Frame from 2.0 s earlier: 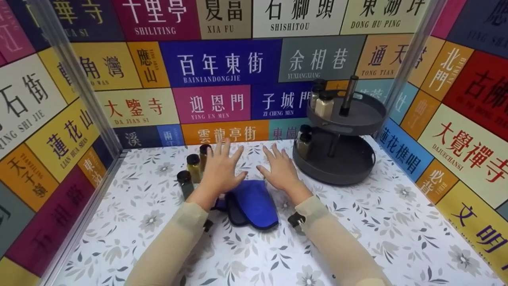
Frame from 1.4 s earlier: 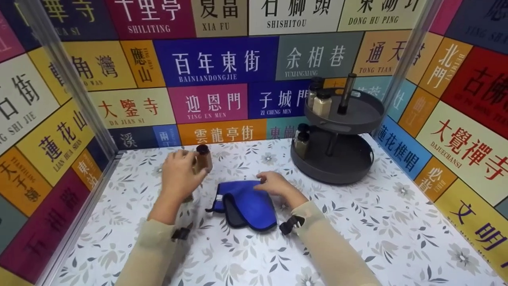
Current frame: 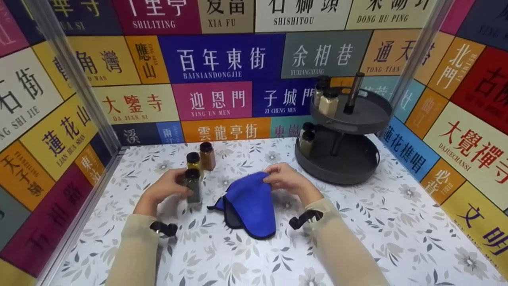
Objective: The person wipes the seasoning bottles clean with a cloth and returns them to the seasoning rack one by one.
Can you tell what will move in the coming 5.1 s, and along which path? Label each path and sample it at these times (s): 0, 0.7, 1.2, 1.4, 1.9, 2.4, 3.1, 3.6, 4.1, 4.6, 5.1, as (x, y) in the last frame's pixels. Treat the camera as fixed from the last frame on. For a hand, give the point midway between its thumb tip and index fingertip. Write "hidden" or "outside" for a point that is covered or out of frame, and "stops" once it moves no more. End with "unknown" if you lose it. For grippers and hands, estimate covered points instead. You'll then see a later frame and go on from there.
green seasoning bottle with black cap: (193, 186) (240, 153) (250, 158) (250, 159) (250, 158) (254, 161) (256, 160) (255, 162) (258, 165) (252, 160) (257, 164)
blue cloth: (249, 203) (266, 171) (269, 166) (271, 165) (269, 174) (273, 178) (271, 180) (275, 183) (273, 181) (270, 184) (276, 183)
left hand: (200, 180) (245, 151) (256, 153) (257, 155) (257, 156) (260, 157) (262, 157) (260, 158) (263, 161) (258, 157) (262, 161)
right hand: (268, 175) (281, 150) (283, 144) (282, 143) (276, 150) stops

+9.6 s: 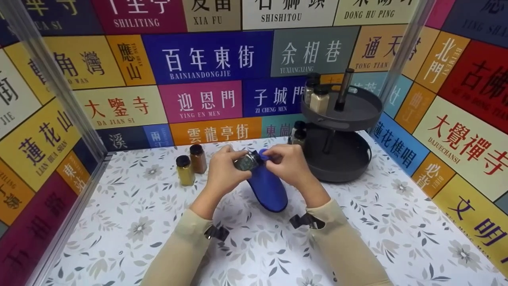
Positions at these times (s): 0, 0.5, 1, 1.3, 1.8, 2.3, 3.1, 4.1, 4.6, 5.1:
green seasoning bottle with black cap: (247, 162) (253, 165) (251, 159) (253, 161) (244, 153) (243, 152) (253, 159) (238, 149) (248, 157) (250, 159)
blue cloth: (268, 184) (270, 183) (266, 175) (269, 175) (255, 185) (255, 187) (267, 175) (245, 193) (259, 186) (265, 177)
left hand: (254, 158) (258, 162) (258, 151) (260, 152) (250, 144) (249, 143) (259, 150) (243, 140) (254, 147) (257, 149)
right hand: (270, 154) (271, 148) (275, 140) (272, 142) (260, 154) (260, 157) (270, 142) (255, 161) (264, 150) (267, 145)

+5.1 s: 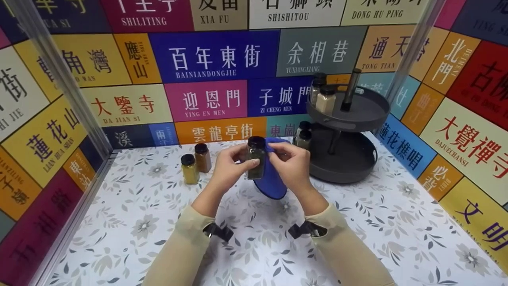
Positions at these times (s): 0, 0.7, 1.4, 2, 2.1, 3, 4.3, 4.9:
green seasoning bottle with black cap: (256, 158) (243, 148) (257, 160) (255, 158) (253, 156) (251, 154) (244, 150) (258, 159)
blue cloth: (271, 176) (254, 188) (268, 186) (269, 178) (269, 180) (261, 189) (255, 189) (269, 187)
left hand: (263, 149) (248, 141) (265, 150) (262, 149) (259, 147) (257, 144) (250, 142) (264, 150)
right hand: (273, 145) (261, 159) (273, 148) (273, 146) (271, 148) (266, 157) (261, 160) (273, 149)

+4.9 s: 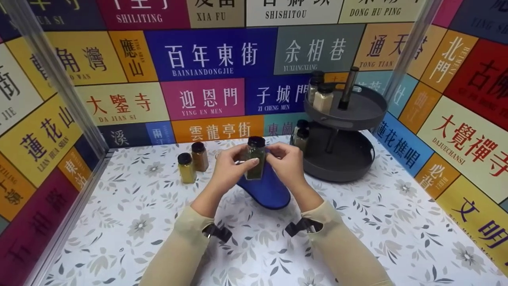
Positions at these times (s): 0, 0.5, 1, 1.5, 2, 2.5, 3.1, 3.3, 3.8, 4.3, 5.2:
green seasoning bottle with black cap: (255, 158) (253, 157) (242, 149) (253, 157) (255, 159) (256, 159) (252, 157) (245, 152) (239, 146) (256, 159) (245, 149)
blue cloth: (267, 186) (269, 176) (253, 188) (265, 187) (270, 178) (273, 180) (267, 182) (257, 186) (252, 186) (273, 179) (256, 187)
left hand: (261, 149) (259, 149) (246, 141) (259, 148) (261, 151) (263, 151) (259, 149) (251, 143) (243, 137) (263, 150) (249, 139)
right hand: (270, 148) (270, 144) (259, 157) (268, 149) (271, 142) (273, 142) (268, 147) (261, 154) (258, 157) (274, 142) (260, 154)

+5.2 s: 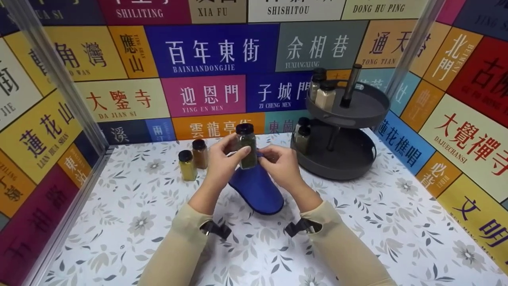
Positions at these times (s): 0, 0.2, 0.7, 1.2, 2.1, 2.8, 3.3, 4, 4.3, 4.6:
green seasoning bottle with black cap: (246, 146) (243, 144) (252, 151) (257, 157) (249, 150) (249, 150) (246, 153) (240, 171) (242, 172) (246, 175)
blue cloth: (257, 185) (257, 187) (267, 181) (272, 178) (263, 182) (262, 183) (272, 179) (285, 167) (282, 169) (282, 170)
left hand: (251, 137) (247, 135) (259, 143) (264, 148) (255, 142) (255, 141) (252, 146) (244, 167) (247, 166) (250, 171)
right hand: (262, 152) (261, 153) (269, 145) (273, 141) (265, 150) (265, 150) (278, 143) (299, 131) (297, 132) (294, 134)

